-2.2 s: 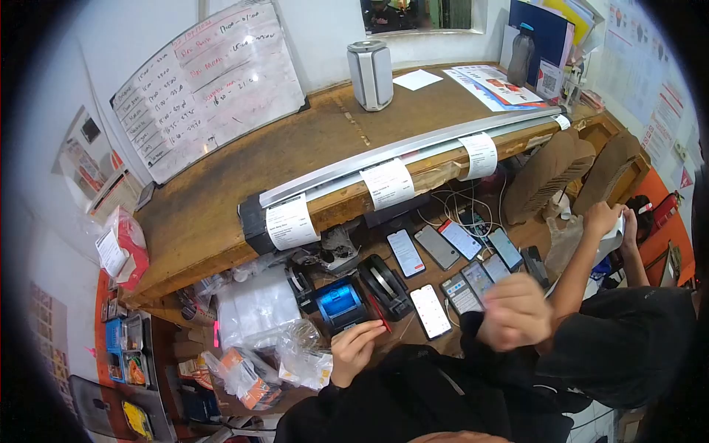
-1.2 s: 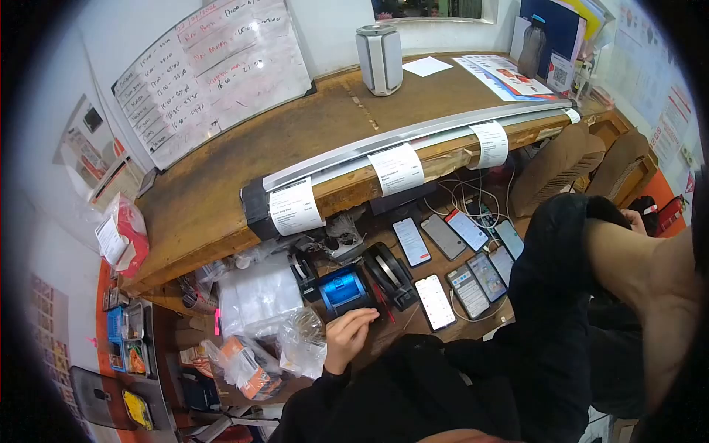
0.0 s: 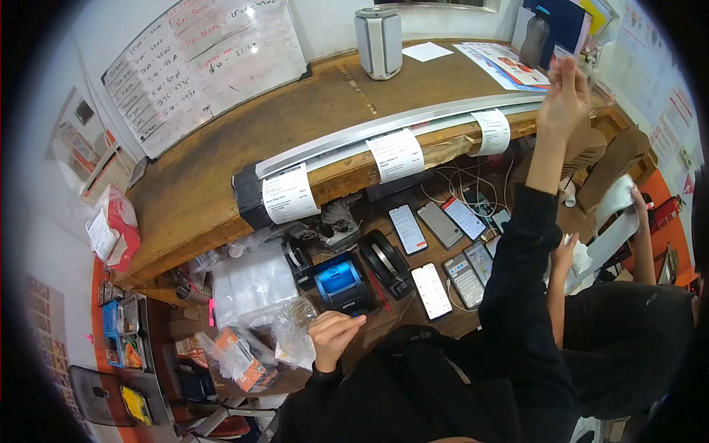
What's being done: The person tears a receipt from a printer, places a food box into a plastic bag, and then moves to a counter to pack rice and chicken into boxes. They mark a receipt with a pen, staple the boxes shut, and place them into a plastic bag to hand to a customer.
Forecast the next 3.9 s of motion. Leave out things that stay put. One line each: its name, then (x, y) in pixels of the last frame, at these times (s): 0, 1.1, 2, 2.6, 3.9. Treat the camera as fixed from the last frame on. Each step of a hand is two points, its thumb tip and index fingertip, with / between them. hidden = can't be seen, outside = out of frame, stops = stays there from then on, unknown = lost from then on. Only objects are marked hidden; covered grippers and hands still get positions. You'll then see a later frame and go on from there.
long white printed receipt: hidden (421, 295) (425, 309) (428, 321) (331, 366)
left hand: (360, 321)/(359, 316) (396, 295)/(398, 279) (404, 309)/(412, 301) (427, 325)/(428, 320) (304, 346)/(289, 346)
right hand: (565, 63)/(563, 58) (419, 309)/(410, 297) (422, 335)/(425, 342) (411, 300)/(412, 301) (305, 328)/(289, 308)

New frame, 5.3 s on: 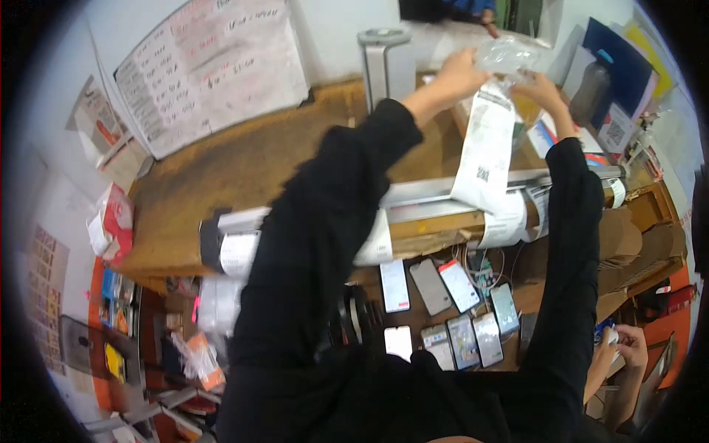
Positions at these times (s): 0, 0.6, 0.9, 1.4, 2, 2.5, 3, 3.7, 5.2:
white and yellow food box in a clear plastic bag: (491, 102) (439, 138) hidden hidden hidden hidden hidden hidden hidden
orange food box in a clear plastic bag: (203, 361) (203, 361) (203, 366) (212, 361) (236, 365) (243, 364) (238, 372) (252, 374) (254, 368)
left hand: (489, 75)/(476, 53) (152, 399)/(153, 395) (217, 388)/(203, 389) (201, 364)/(195, 366) (233, 366)/(207, 364) (236, 364)/(219, 361) (237, 377)/(230, 368) (252, 382)/(240, 371) (253, 377)/(253, 376)
right hand: (511, 86)/(520, 71) (499, 217)/(497, 164) (276, 377)/(279, 355) (265, 398)/(262, 376) (305, 388)/(312, 361) (416, 340)/(425, 320) (464, 341)/(463, 335) (472, 342)/(471, 334) (474, 336)/(470, 331)

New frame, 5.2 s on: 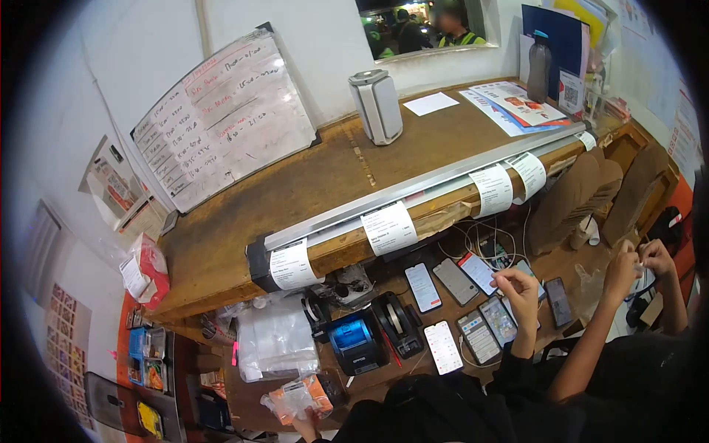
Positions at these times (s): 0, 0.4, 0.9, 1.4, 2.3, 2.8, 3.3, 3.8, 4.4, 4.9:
right hand: (499, 279)/(495, 277) (499, 281)/(495, 280) (491, 281)/(488, 279) (490, 279)/(487, 276) (486, 276)/(482, 274) (492, 279)/(489, 277) (489, 280)/(485, 278) (481, 279)/(479, 277) (478, 279)/(475, 278) (484, 278)/(481, 277)

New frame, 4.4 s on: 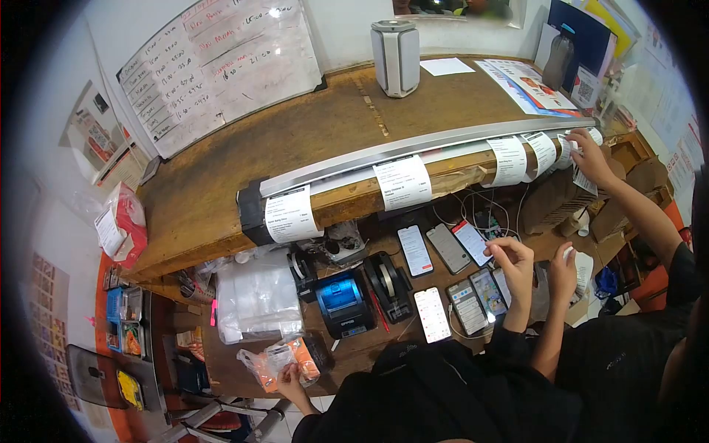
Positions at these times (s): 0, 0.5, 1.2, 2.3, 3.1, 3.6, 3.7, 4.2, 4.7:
orange food box in a clear plastic bag: (285, 363) (284, 362) (282, 363) (264, 363) stops
white receipt with black bars: hidden hidden hidden hidden (408, 339) (417, 342) (416, 342) (365, 347) (298, 354)
left hand: (292, 366)/(291, 364) (287, 364)/(292, 373) (323, 362)/(297, 349) (309, 343)/(295, 332) (398, 340)/(406, 335) (422, 349)/(425, 345) (422, 352)/(424, 347) (360, 366)/(362, 361) (281, 384)/(275, 390)
right hand: (492, 248)/(489, 246) (498, 247)/(494, 246) (511, 51)/(502, 54) (499, 63)/(506, 55) (397, 306)/(397, 307) (415, 330)/(421, 332) (406, 322)/(407, 323) (359, 321)/(357, 317) (282, 339)/(286, 338)

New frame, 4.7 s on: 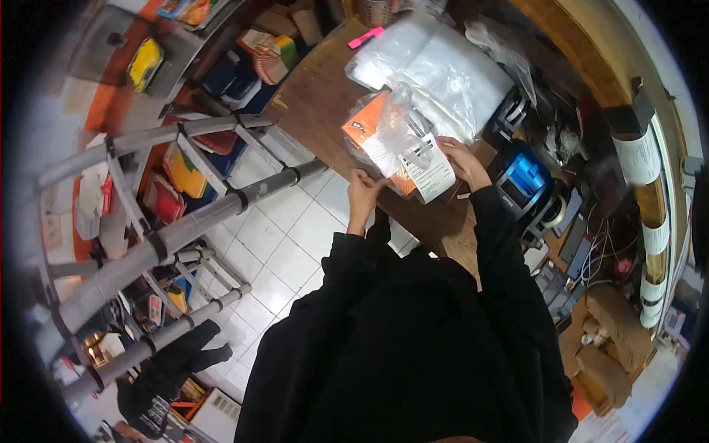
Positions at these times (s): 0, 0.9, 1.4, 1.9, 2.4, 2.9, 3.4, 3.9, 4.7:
orange food box in a clear plastic bag: (387, 138) (544, 235) (664, 342) (690, 256) hidden hidden hidden hidden hidden
white receipt with black bars: (428, 167) (532, 281) (636, 369) (693, 249) hidden hidden hidden hidden hidden
left hand: (381, 177)/(365, 176) (563, 297)/(543, 288) unknown
right hand: (436, 141)/(431, 140) (537, 268)/(548, 202) (657, 362)/(660, 339) unknown

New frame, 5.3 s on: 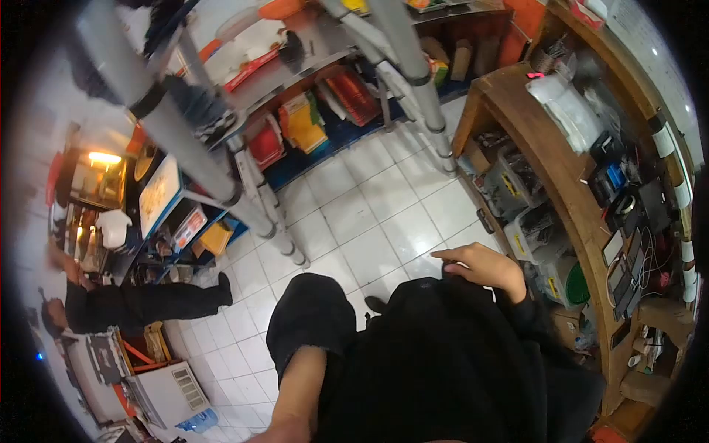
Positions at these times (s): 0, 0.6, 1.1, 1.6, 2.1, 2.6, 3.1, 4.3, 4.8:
right hand: (449, 270)/(437, 255) (529, 170)/(522, 160) (509, 99)/(499, 91) (465, 75)/(454, 75) (497, 48)/(485, 48) unknown

